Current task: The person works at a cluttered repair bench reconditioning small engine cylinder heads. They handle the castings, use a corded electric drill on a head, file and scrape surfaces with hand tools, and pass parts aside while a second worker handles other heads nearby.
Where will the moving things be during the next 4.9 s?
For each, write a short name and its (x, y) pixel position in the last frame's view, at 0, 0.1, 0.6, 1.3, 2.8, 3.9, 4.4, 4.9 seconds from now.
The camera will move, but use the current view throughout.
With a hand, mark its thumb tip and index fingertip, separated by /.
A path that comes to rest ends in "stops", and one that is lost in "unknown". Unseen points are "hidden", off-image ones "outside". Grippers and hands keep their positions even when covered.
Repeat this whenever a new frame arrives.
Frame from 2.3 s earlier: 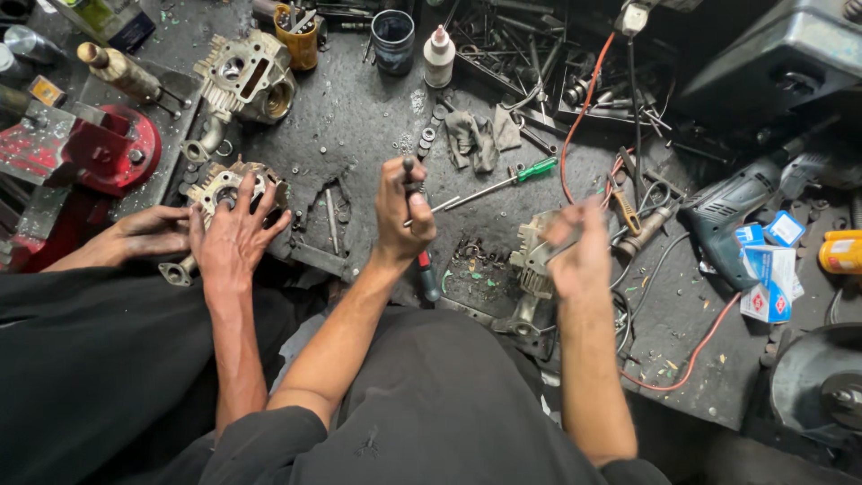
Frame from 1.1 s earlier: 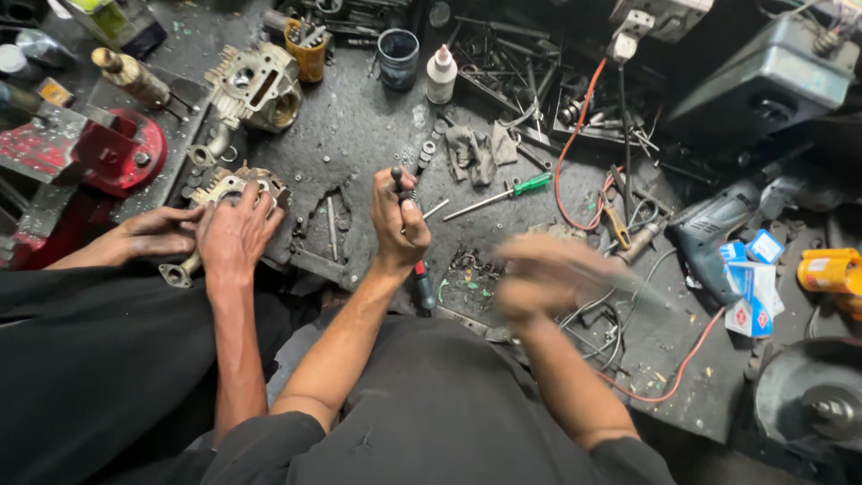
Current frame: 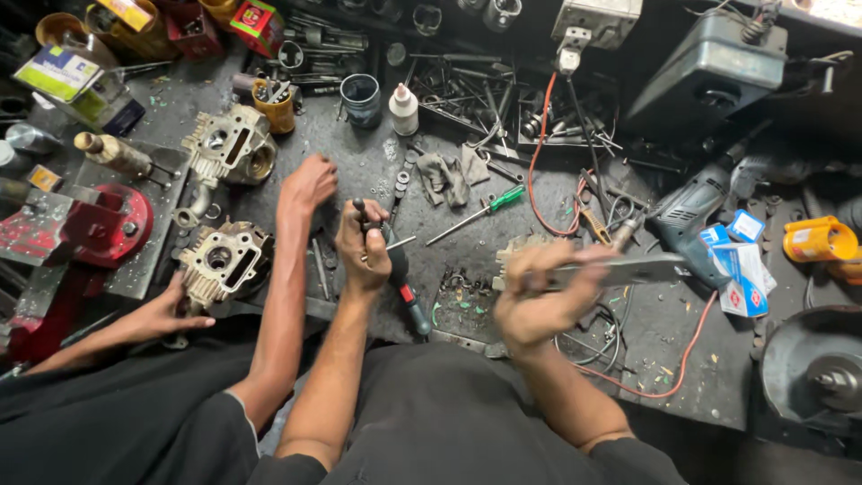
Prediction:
flat steel bar: (620, 271) (540, 251) (421, 241) (443, 233) (636, 235) (432, 175) (419, 134) (419, 134)
left hand: (375, 228)/(374, 219) (375, 227)/(373, 218) (377, 231)/(376, 217) (398, 240)/(391, 200) (389, 220)/(386, 201) (383, 222)/(383, 206) (389, 221)/(386, 197) (396, 223)/(374, 196)
right hand: (589, 264)/(558, 255) (524, 252)/(506, 248) (399, 250)/(401, 237) (406, 243)/(409, 236) (597, 258)/(564, 254) (424, 191)/(433, 182) (400, 244)/(396, 243) (455, 158)/(451, 157)

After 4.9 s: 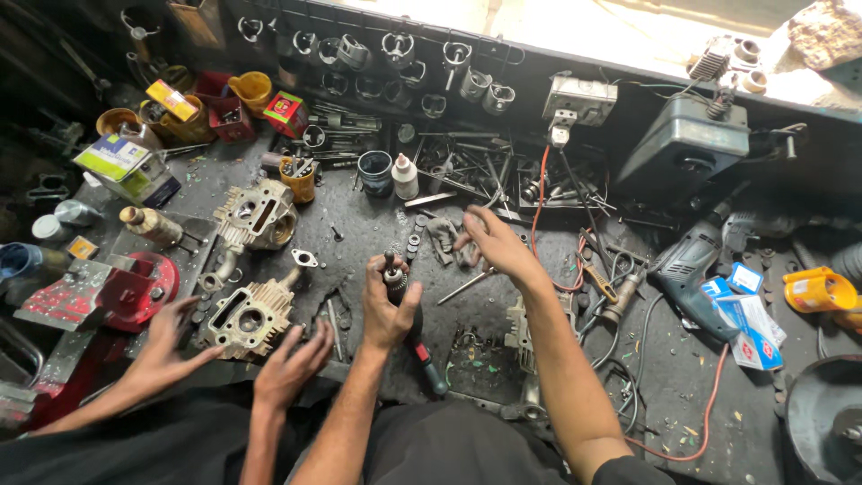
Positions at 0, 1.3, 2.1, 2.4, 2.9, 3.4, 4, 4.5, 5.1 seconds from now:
dark green corded drill with red switch: (412, 330) (494, 373) (564, 437) outside outside (850, 483) outside (789, 449) (658, 436)
cylinder head with intake pipe: (536, 327) (536, 327) (536, 327) (536, 327) (546, 329) (542, 298) (564, 294) (550, 290) (550, 290)
left hand: (416, 285)/(396, 260) (525, 343)/(513, 330) (550, 325)/(579, 333) (530, 356)/(519, 344) (552, 369)/(532, 350) (535, 322)/(522, 306) (589, 298)/(580, 284) (739, 467)/(768, 454) (696, 445)/(668, 411)
right hand: (467, 224)/(463, 223) (489, 453)/(507, 407) outside/(587, 453) outside outside outside outside outside/(794, 469) outside/(642, 482)

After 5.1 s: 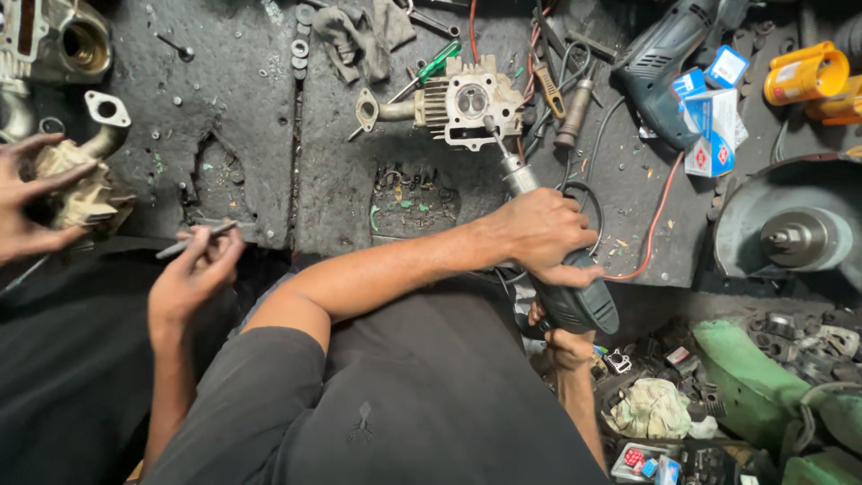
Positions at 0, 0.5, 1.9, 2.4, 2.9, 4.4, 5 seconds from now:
dark green corded drill with red switch: (563, 263) (565, 251) (554, 242) (554, 245) (557, 244) (561, 241) (574, 244)
left hand: (592, 275)/(573, 242) (590, 241)/(566, 231) (582, 230)/(559, 223) (583, 233)/(560, 225) (584, 235)/(563, 226) (587, 231)/(563, 223) (602, 235)/(580, 227)
right hand: (553, 339)/(545, 300) (551, 328)/(547, 282) (549, 315)/(543, 274) (549, 316)/(546, 274) (548, 314)/(548, 271) (555, 310)/(550, 274) (560, 310)/(559, 271)

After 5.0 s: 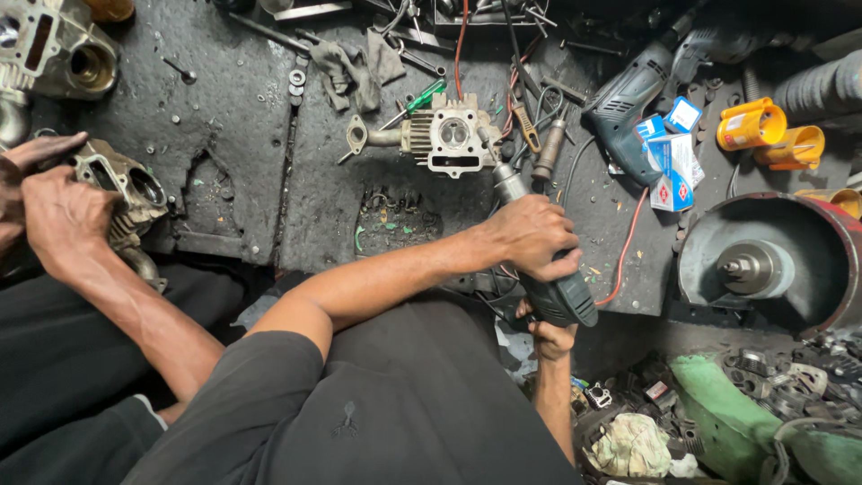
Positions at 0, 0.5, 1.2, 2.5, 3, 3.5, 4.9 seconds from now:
dark green corded drill with red switch: (550, 267) (541, 261) (539, 261) (545, 258) (553, 244) (569, 240) (569, 245)
left hand: (573, 257)/(554, 250) (561, 246)/(549, 240) (557, 248)/(542, 242) (561, 247)/(548, 241) (571, 230)/(554, 226) (590, 223)/(572, 221) (588, 225)/(571, 222)
right hand: (537, 331)/(536, 293) (539, 325)/(532, 290) (541, 324)/(531, 297) (546, 318)/(536, 293) (558, 306)/(545, 283) (572, 300)/(559, 281) (572, 301)/(560, 280)

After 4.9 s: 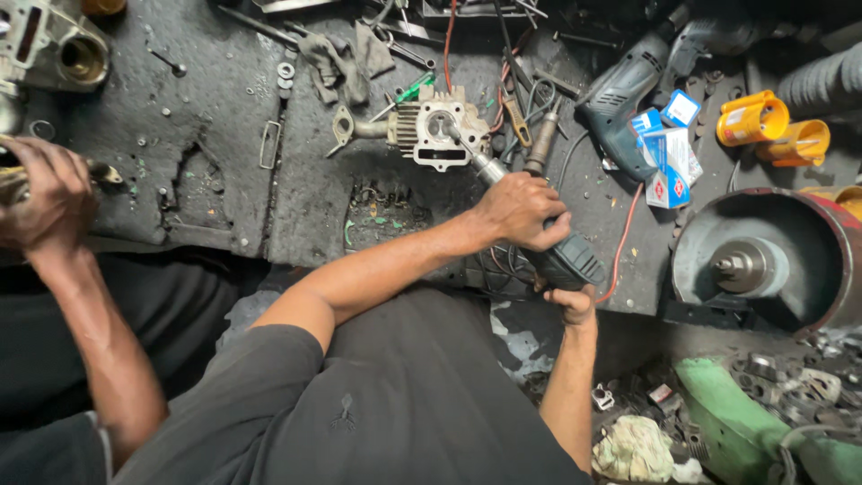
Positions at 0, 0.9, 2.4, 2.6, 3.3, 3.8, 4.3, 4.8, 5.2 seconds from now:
dark green corded drill with red switch: (550, 240) (533, 250) (486, 270) (485, 268) (481, 269) (478, 267) (480, 270) (489, 265) (515, 271)
left hand: (565, 219)/(549, 217) (544, 237)/(529, 232) (496, 262)/(499, 254) (490, 263)/(495, 253) (488, 262)/(492, 253) (483, 259)/(488, 251) (486, 262)/(490, 254) (497, 259)/(501, 252) (534, 267)/(521, 257)
right hand: (554, 297)/(543, 276) (529, 310)/(524, 283) (487, 317)/(510, 268) (485, 319)/(508, 270) (481, 319)/(505, 271) (480, 320)/(502, 268) (480, 321)/(503, 271) (484, 314)/(513, 268) (495, 338)/(513, 291)

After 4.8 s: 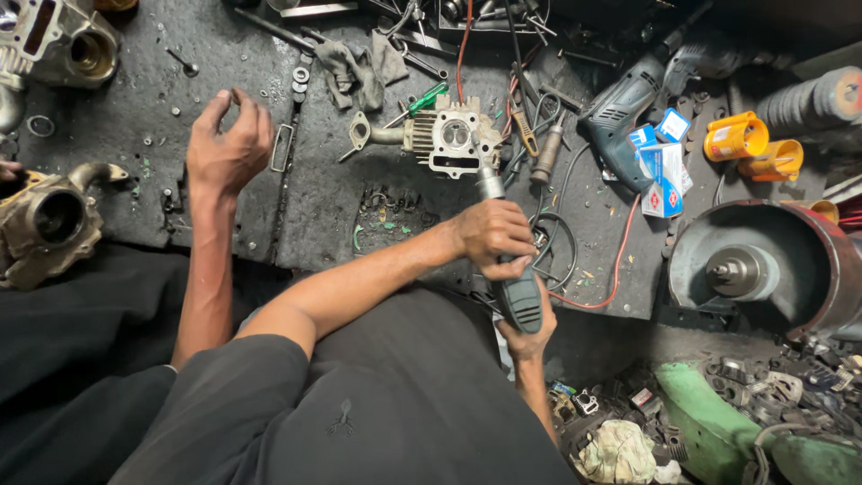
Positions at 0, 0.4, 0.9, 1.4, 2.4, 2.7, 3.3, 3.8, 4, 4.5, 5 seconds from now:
dark green corded drill with red switch: (510, 267) (536, 273) (560, 269) (534, 279) (537, 246) (533, 249) (533, 248) (531, 250) (531, 248) stops
cylinder head with intake pipe: (457, 137) (457, 137) (457, 137) (459, 122) (463, 114) stops
left hand: (523, 260)/(527, 253) (563, 267)/(550, 257) (406, 149)/(413, 147) (458, 59)/(452, 43) (548, 276)/(546, 226) (544, 279)/(549, 227) (540, 282)/(552, 228) (538, 281)/(552, 227) (536, 281)/(551, 227) (542, 276)/(554, 223) (541, 275)/(555, 222)
right hand: (502, 316)/(531, 271) (511, 339)/(528, 294) (532, 345)/(537, 304) (516, 354)/(515, 317) (528, 319)/(525, 282) (527, 317)/(524, 282) (525, 316)/(526, 278) (525, 314)/(531, 271) (524, 312)/(529, 272) (528, 307)/(532, 270) (530, 308)/(532, 266)

